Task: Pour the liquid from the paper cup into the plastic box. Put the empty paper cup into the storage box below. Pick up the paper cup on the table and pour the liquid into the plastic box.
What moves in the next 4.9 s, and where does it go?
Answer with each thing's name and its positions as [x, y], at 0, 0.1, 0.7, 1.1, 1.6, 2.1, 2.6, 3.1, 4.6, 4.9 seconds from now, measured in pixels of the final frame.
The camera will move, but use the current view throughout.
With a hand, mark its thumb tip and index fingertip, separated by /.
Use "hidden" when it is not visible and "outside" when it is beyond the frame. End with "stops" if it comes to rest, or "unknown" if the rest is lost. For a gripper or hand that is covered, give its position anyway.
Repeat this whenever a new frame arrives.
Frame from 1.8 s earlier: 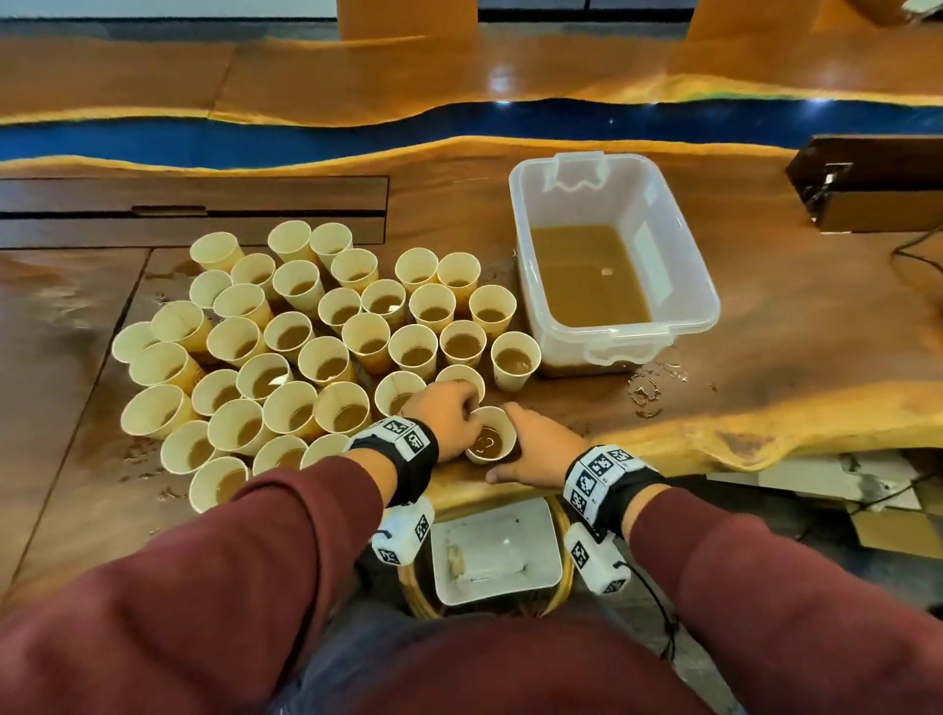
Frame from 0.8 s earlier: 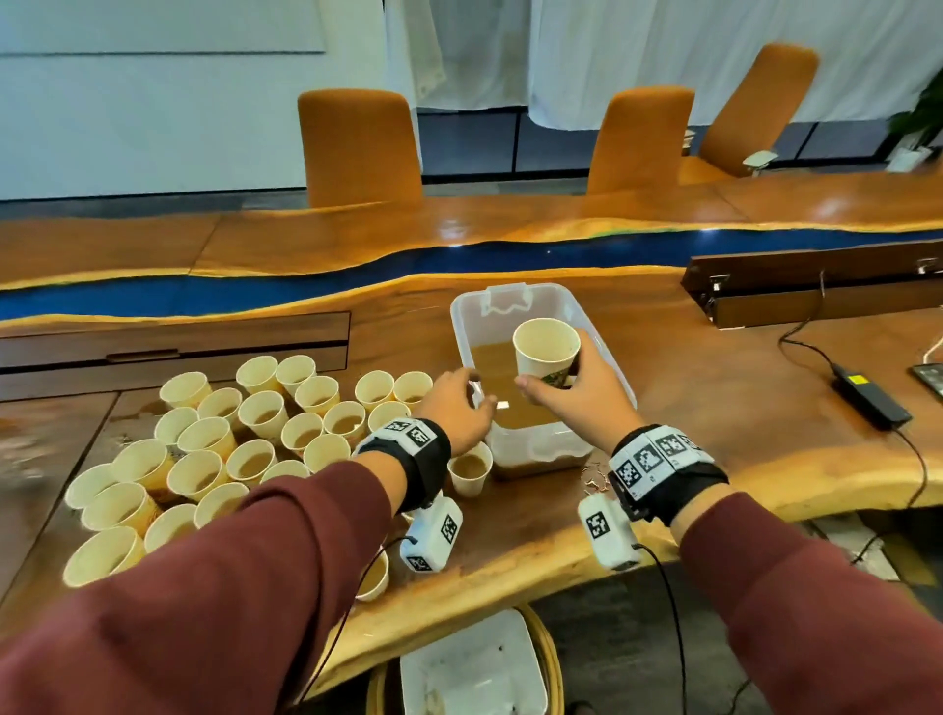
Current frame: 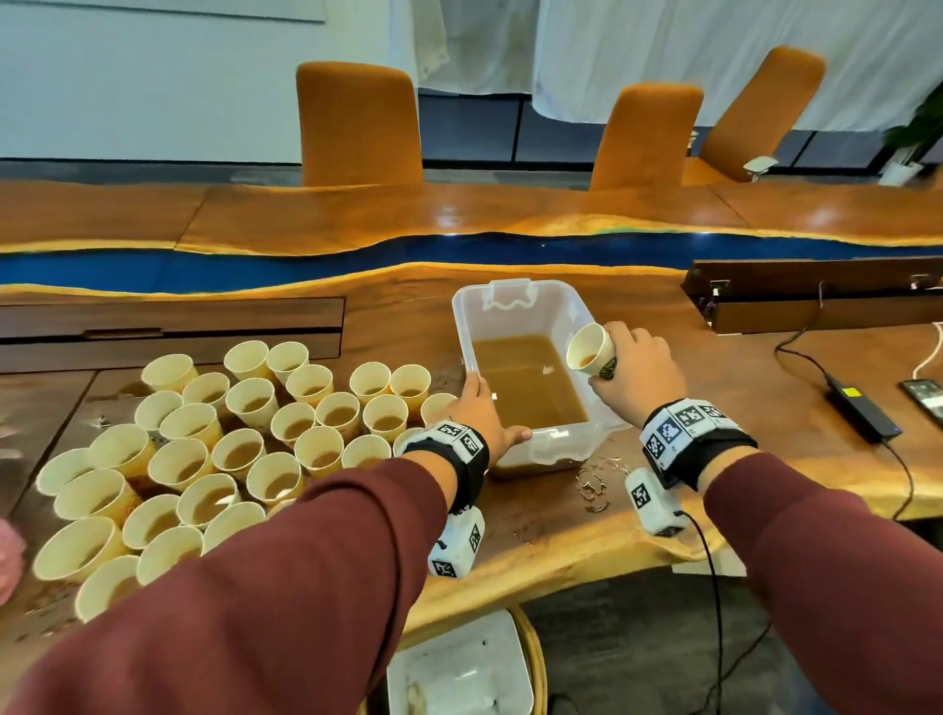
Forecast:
white paper cup with green logo: [592, 351] [591, 353] [594, 353] [595, 353] [592, 356] [589, 358] [580, 361] [520, 473] hidden hidden
white paper cup with green logo: [465, 465] [465, 465] [465, 465] [465, 465] [465, 465] [465, 465] [465, 465] [465, 465] [473, 501] [519, 488]
left hand: [528, 426]/[476, 368] [527, 426]/[476, 368] [527, 428]/[476, 371] [527, 429]/[477, 372] [527, 427]/[476, 372] [526, 428]/[477, 373] [527, 427]/[478, 373] [467, 448]/[455, 407] [495, 514]/[475, 457] [495, 445]/[498, 430]
right hand: [592, 381]/[608, 339] [593, 382]/[608, 340] [602, 382]/[611, 342] [602, 381]/[611, 343] [604, 383]/[606, 344] [613, 385]/[598, 342] [578, 390]/[591, 346] [513, 510]/[515, 444] [450, 525]/[471, 470] [493, 508]/[516, 461]

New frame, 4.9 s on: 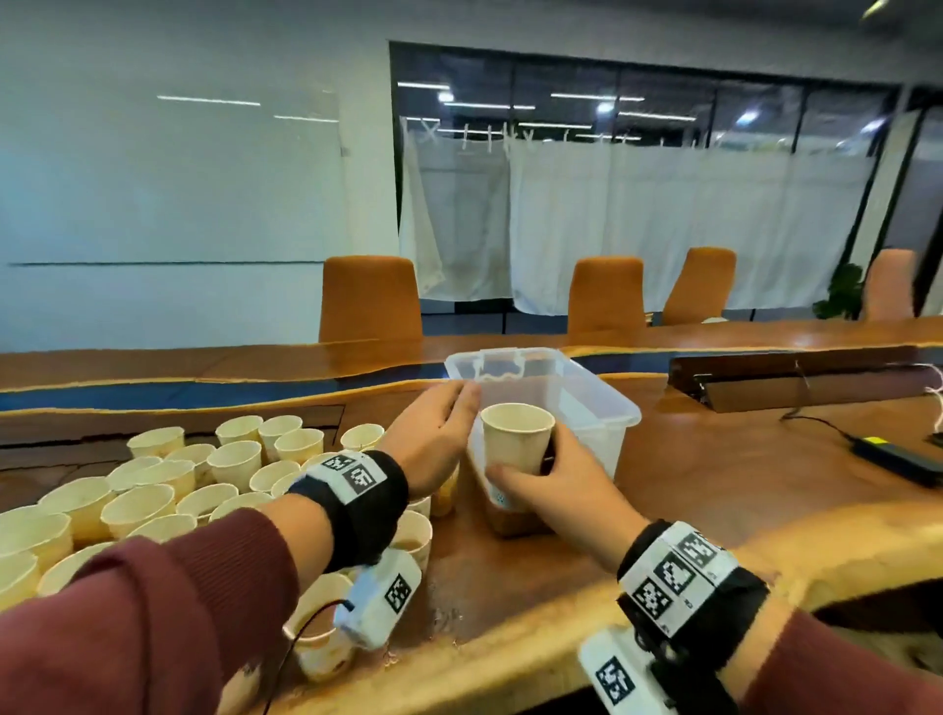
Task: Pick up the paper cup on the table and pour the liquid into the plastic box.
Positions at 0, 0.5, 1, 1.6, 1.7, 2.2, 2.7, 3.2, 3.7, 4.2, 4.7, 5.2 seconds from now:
white paper cup with green logo: [516, 447] [575, 356] [570, 353] [562, 358] [562, 357] [567, 354] [574, 355] [573, 354] [562, 355] [559, 366] [550, 371] [531, 522]
left hand: [483, 390]/[488, 395] [519, 420]/[476, 390] [521, 422]/[478, 397] [520, 423]/[479, 397] [521, 423]/[479, 398] [519, 423]/[479, 397] [520, 423]/[478, 397] [519, 423]/[479, 397] [520, 424]/[479, 397] [519, 422]/[479, 396] [515, 397]/[490, 384] [495, 484]/[504, 514]
right hand: [489, 469]/[509, 421] [558, 375]/[579, 346] [570, 387]/[585, 355] [571, 391]/[579, 362] [570, 391]/[578, 361] [578, 385]/[582, 352] [590, 381]/[588, 349] [593, 375]/[584, 342] [590, 368]/[570, 335] [589, 375]/[558, 338] [537, 401]/[560, 370] [498, 543]/[534, 483]

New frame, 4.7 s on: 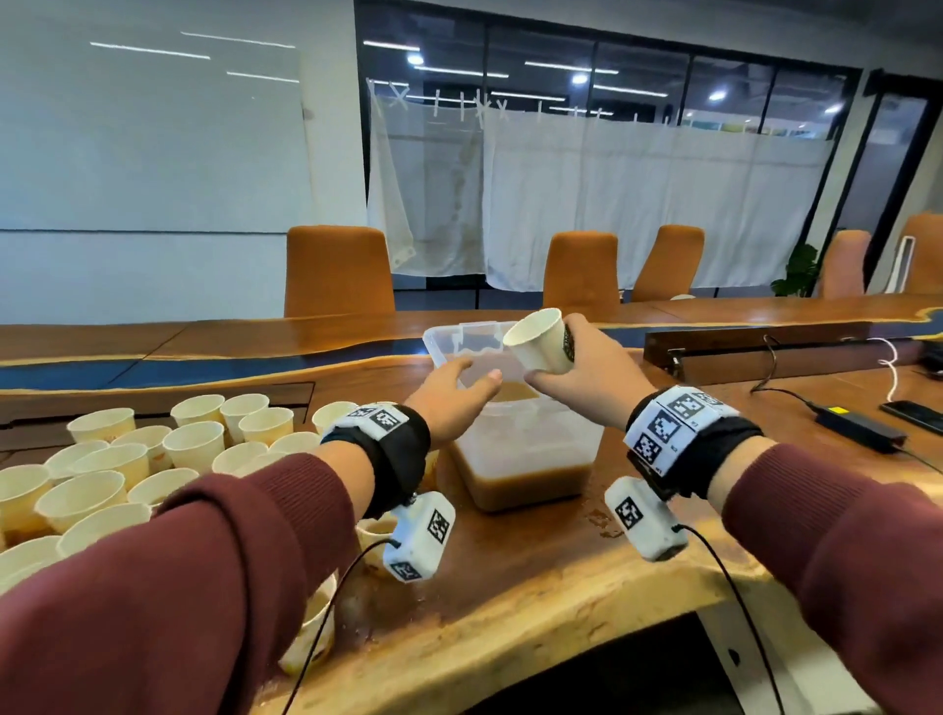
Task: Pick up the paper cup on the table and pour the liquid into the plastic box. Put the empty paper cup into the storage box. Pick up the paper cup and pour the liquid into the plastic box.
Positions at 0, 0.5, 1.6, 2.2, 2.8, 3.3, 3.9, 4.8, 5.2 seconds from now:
white paper cup with green logo: [541, 343] [526, 500] outside hidden hidden hidden hidden hidden hidden
small paper cup with orange print: hidden hidden [383, 547] [406, 526] [588, 381] [575, 333] [556, 332] stops
left hand: [502, 371]/[474, 359] [486, 464]/[495, 494] [373, 497]/[370, 477] [438, 399]/[435, 379] [507, 382]/[455, 362] [530, 399]/[458, 369] stops
right hand: [525, 375]/[549, 343] [489, 525]/[525, 461] [389, 560]/[425, 507] [385, 550]/[409, 510] [565, 396]/[583, 368] [558, 354]/[580, 328] [551, 362]/[561, 329] [561, 354]/[568, 321] [566, 354]/[568, 319]

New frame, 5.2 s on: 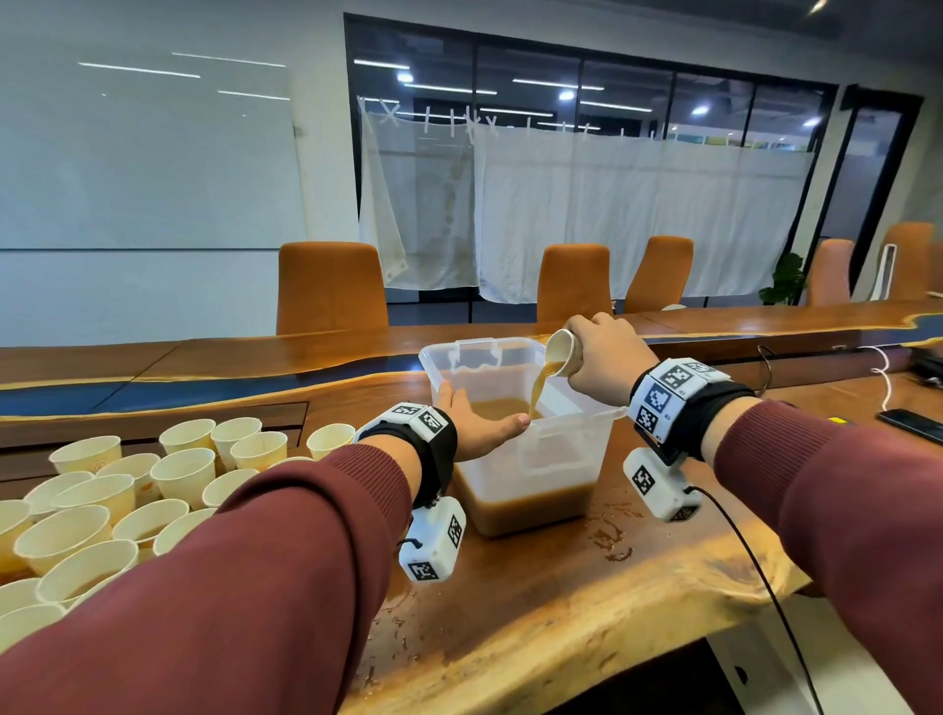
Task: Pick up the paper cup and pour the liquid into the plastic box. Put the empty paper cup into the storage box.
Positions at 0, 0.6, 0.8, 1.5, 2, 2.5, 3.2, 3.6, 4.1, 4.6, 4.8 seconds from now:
small paper cup with orange print: [563, 351] [557, 355] [556, 365] [583, 367] [570, 448] [542, 690] outside outside outside hidden hidden
white paper cup with orange print: [296, 665] [296, 665] [296, 665] [296, 665] [296, 665] [296, 665] [296, 665] [292, 661] [370, 604] [468, 421] [465, 379]
left hand: [526, 421]/[458, 387] [525, 420]/[457, 386] [526, 421]/[458, 389] [525, 417]/[462, 390] [542, 423]/[552, 444] [524, 706]/[532, 713] [382, 568]/[358, 590] [304, 648]/[279, 634] [338, 611]/[338, 542] [501, 463]/[486, 412] [498, 411]/[475, 370]
right hand: [566, 372]/[566, 336] [580, 366]/[555, 335] [588, 375]/[550, 338] [568, 390]/[586, 358] [545, 459]/[572, 432] outside/[545, 684] [390, 650]/[414, 625] outside/[308, 602] [337, 650]/[371, 572] [442, 412]/[461, 405] [548, 293]/[527, 349]

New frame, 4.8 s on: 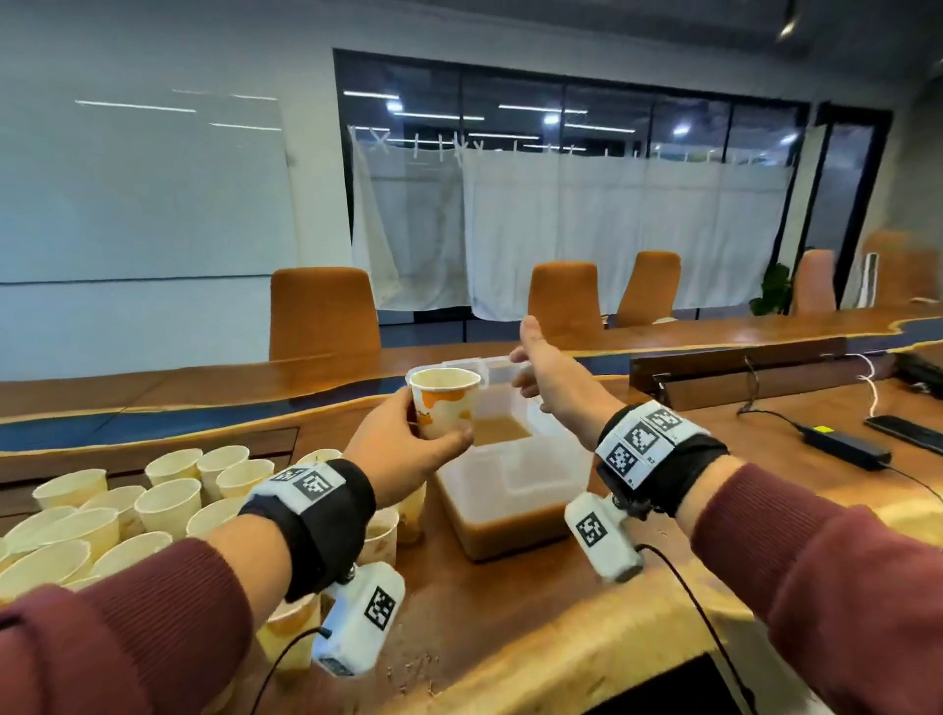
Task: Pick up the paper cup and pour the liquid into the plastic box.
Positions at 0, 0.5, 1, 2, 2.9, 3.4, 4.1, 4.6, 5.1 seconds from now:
white paper cup with orange print: [443, 402] [433, 378] [439, 369] [445, 372] [445, 373] [454, 370] [468, 371] [453, 377] [437, 417]
left hand: [475, 434]/[453, 393] [453, 409]/[431, 374] [449, 404]/[429, 369] [449, 404]/[434, 362] [445, 401]/[437, 355] [446, 395]/[447, 348] [443, 384]/[463, 341] [448, 409]/[449, 365] [465, 448]/[435, 405]
right hand: [521, 316]/[506, 370] [544, 404]/[566, 389] [545, 405]/[568, 390] [547, 406]/[568, 389] [546, 405]/[567, 389] [547, 405]/[568, 389] [546, 405]/[566, 388] [546, 404]/[566, 389] [514, 401]/[520, 389]

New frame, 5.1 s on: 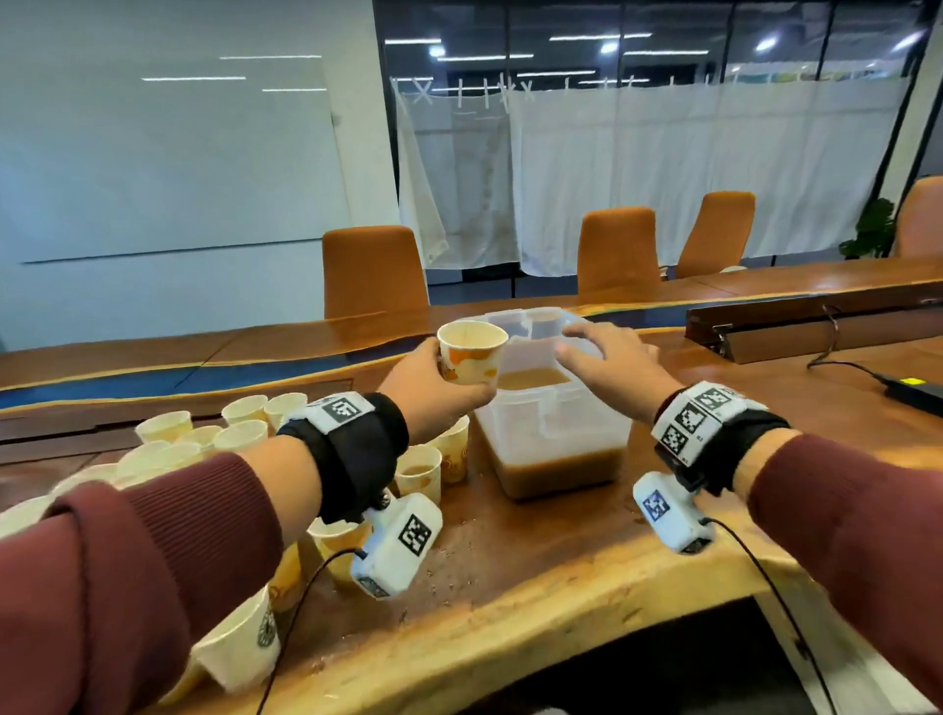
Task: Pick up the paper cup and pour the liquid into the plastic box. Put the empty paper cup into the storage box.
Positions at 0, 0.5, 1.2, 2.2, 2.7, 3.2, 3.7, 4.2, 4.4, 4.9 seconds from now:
white paper cup with orange print: [471, 355] [504, 568] hidden hidden hidden hidden hidden hidden hidden hidden
yellow and orange paper cup: [340, 543] [340, 543] [340, 543] [378, 493] [445, 403] [467, 341] [473, 333] [479, 328] [483, 325] [491, 326]
left hand: [500, 387]/[473, 348] [527, 603]/[537, 560] [455, 597]/[443, 549] [351, 535]/[349, 432] [475, 431]/[458, 402] [482, 379]/[451, 339] [471, 369]/[459, 325] [471, 352]/[471, 301] [475, 349]/[475, 298] [477, 344]/[485, 297]
right hand: [552, 342]/[559, 333] [489, 574]/[506, 541] [500, 711]/[521, 687] [346, 513]/[388, 461] [434, 356]/[460, 351] [577, 344]/[611, 335] [577, 355]/[613, 337] stops

